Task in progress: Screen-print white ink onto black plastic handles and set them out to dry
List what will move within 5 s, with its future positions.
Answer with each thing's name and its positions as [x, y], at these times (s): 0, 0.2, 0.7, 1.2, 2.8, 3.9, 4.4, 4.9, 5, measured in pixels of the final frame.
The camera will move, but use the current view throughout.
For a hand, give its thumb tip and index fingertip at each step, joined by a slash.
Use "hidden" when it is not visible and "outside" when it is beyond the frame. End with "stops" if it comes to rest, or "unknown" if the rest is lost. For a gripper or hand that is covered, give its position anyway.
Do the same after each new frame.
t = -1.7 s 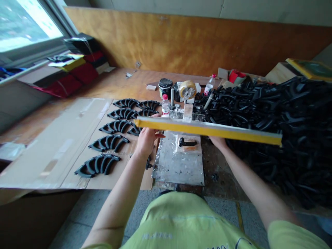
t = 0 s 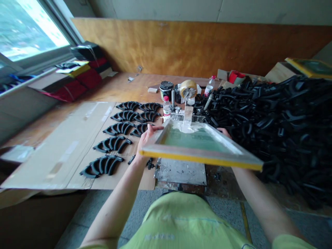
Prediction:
hinged screen-printing frame: [193, 142] [187, 157] [185, 155] [186, 155] [207, 120] [207, 120] [207, 120] [191, 146] [188, 155]
small wooden squeegee: [188, 115] [188, 115] [186, 143] [187, 126] [187, 110] stops
black plastic handle: [134, 159] [134, 159] [134, 159] [134, 159] [134, 159] [135, 151] [130, 146] stops
black plastic handle: hidden hidden hidden hidden hidden [129, 154] [125, 148] stops
black plastic handle: hidden hidden hidden hidden hidden [219, 139] [187, 144] hidden hidden
left hand: [152, 126]/[162, 131] [163, 150]/[162, 145] [164, 154]/[162, 148] [163, 150]/[161, 145] unknown
right hand: [213, 132]/[213, 129] [201, 124]/[202, 115] [191, 144]/[189, 146] [186, 132]/[184, 124] [217, 139]/[214, 135] [218, 140]/[217, 136] [195, 145]/[189, 144] [213, 135]/[210, 132] [212, 129]/[212, 122]

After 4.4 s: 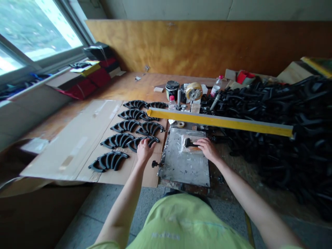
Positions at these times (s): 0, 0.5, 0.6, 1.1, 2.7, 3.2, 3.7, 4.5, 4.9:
hinged screen-printing frame: [213, 121] [196, 147] [193, 156] [189, 156] [205, 122] [205, 122] [197, 146] [189, 155] [189, 156]
small wooden squeegee: [196, 107] [196, 107] [196, 107] [191, 142] [196, 112] [196, 112] [196, 112] [193, 140] [194, 124]
black plastic handle: [192, 144] hidden hidden hidden [154, 161] [150, 164] stops
black plastic handle: hidden hidden hidden hidden [219, 140] [207, 138] hidden hidden hidden
left hand: [154, 142]/[149, 139] [159, 129]/[168, 133] [167, 145]/[169, 145] [169, 153]/[167, 147] [148, 157]/[149, 165] [151, 149]/[151, 149] [160, 128]/[167, 133] [167, 152]/[166, 149] [166, 149]/[165, 144]
right hand: [199, 146]/[193, 144] [219, 136]/[216, 133] [217, 130]/[218, 123] [194, 142]/[191, 144] [216, 138]/[214, 139] [209, 142]/[207, 137] [213, 138]/[209, 133] [193, 143]/[192, 144] [193, 129]/[190, 119]

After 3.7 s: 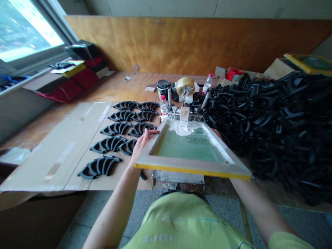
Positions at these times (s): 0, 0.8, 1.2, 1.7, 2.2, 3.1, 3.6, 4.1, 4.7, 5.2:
hinged screen-printing frame: [188, 145] [183, 154] [183, 155] [198, 121] [199, 121] [201, 117] [184, 156] [184, 154] [184, 156] [194, 121]
small wooden squeegee: [185, 115] [184, 139] [183, 124] [186, 108] [186, 108] [186, 108] [186, 108] [182, 144] [181, 123] [186, 112]
black plastic handle: hidden hidden hidden [186, 143] [132, 167] [133, 169] stops
left hand: [149, 130]/[158, 134] [160, 153]/[160, 150] [158, 150]/[158, 145] [154, 123]/[161, 123] [136, 165]/[141, 173] [146, 114]/[155, 120] [160, 153]/[160, 147] [161, 153]/[160, 148] [159, 149]/[158, 144] [156, 126]/[161, 125]
right hand: [205, 135]/[201, 131] [186, 142]/[185, 143] [185, 128]/[181, 118] [194, 143]/[193, 139] unknown

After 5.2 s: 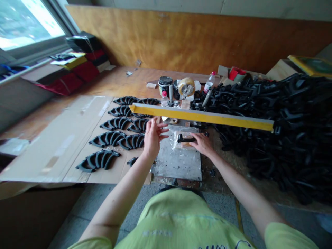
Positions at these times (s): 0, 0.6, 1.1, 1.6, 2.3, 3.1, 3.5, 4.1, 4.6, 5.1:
hinged screen-printing frame: [197, 116] [197, 116] [197, 116] [185, 148] [180, 151] [186, 139] [200, 116] [200, 116] [200, 116] [187, 140]
small wooden squeegee: [185, 104] [185, 104] [185, 104] [185, 104] [183, 142] [186, 102] stops
black plastic handle: [185, 139] [123, 175] [127, 168] stops
black plastic handle: hidden hidden [200, 137] hidden hidden hidden [182, 139] [116, 182] [125, 172] [115, 169]
black plastic handle: hidden hidden hidden hidden hidden hidden hidden [222, 149] [181, 140] hidden
left hand: [156, 121]/[161, 121] [129, 173]/[129, 180] [136, 149]/[136, 155] [150, 132]/[158, 134] [160, 152]/[159, 147] [145, 126]/[156, 127] [168, 137]/[174, 140] [119, 177]/[127, 184] [130, 158]/[128, 170] [144, 123]/[159, 127]
right hand: [192, 140]/[191, 134] [224, 140]/[220, 141] [202, 140]/[200, 137] unknown

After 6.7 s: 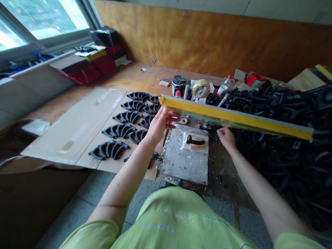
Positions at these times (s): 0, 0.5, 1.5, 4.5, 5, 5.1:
hinged screen-printing frame: [223, 118] [173, 114] stops
large cardboard sheet: [100, 131] [100, 131] [100, 131] [60, 113] [76, 119] [79, 120]
black plastic handle: [195, 141] [157, 154] [152, 152] hidden hidden hidden
left hand: [166, 108]/[174, 110] [158, 152]/[163, 159] [125, 158]/[129, 166] outside unknown
right hand: [216, 130]/[216, 129] [167, 162]/[166, 158] [140, 171]/[144, 158] unknown

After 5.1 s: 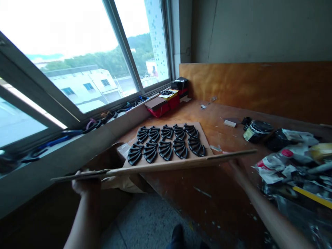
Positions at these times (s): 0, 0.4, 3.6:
large cardboard sheet: [174, 164] [173, 165] outside

